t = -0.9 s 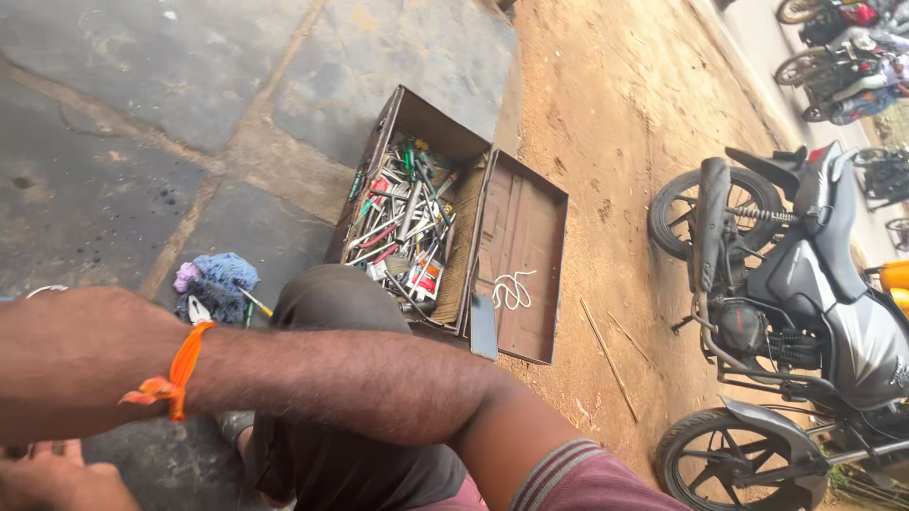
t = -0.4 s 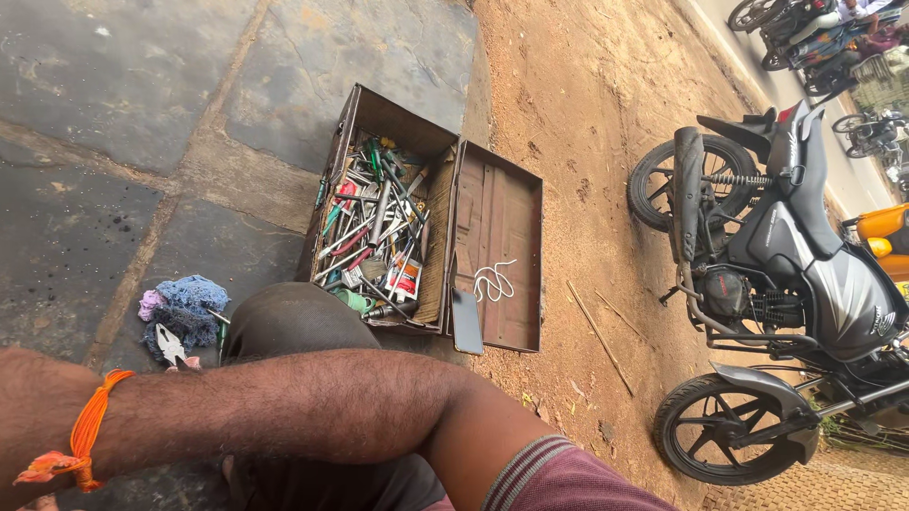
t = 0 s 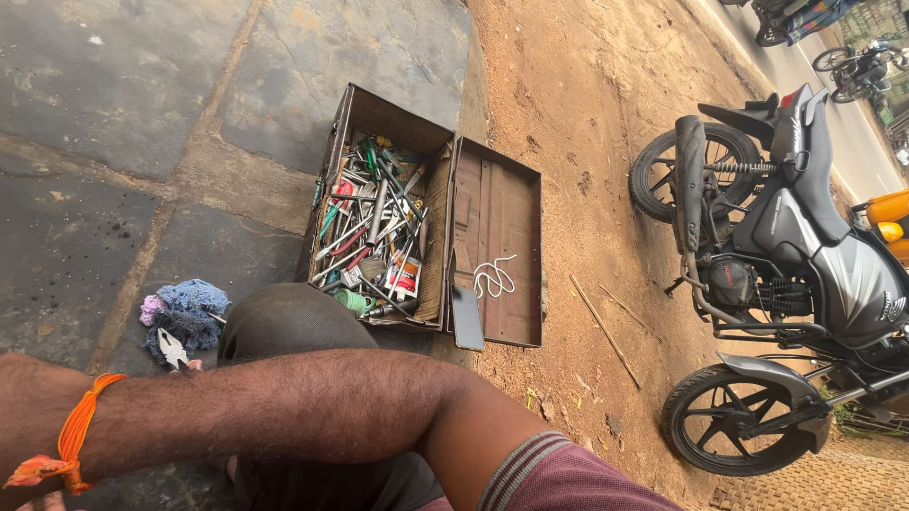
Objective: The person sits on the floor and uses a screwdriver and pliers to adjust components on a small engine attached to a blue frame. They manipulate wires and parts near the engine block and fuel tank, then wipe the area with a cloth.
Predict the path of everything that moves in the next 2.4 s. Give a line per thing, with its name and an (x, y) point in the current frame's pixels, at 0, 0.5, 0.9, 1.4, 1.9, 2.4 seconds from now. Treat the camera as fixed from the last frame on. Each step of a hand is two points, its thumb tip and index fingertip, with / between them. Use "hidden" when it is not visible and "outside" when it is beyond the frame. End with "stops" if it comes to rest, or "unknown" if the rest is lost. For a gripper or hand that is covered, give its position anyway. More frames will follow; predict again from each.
pink-handled pliers: (178, 359) (178, 359) (178, 359) (178, 359) (216, 355) (235, 389)
left hand: outside/(17, 430) (16, 433)/(28, 425) outside outside unknown

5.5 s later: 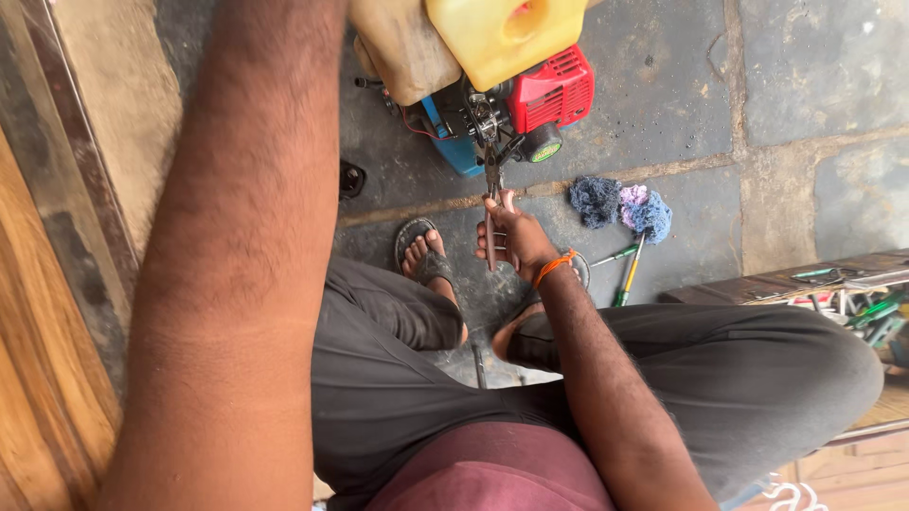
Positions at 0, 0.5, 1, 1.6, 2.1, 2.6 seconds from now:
pink-handled pliers: (493, 196) (507, 204) (505, 197) (498, 208) (508, 183) (504, 179)
right hand: (491, 194)/(485, 207) (504, 210)/(492, 232) (500, 221)/(487, 227) (490, 232)/(477, 236) (505, 201)/(487, 210) (497, 210)/(484, 219)

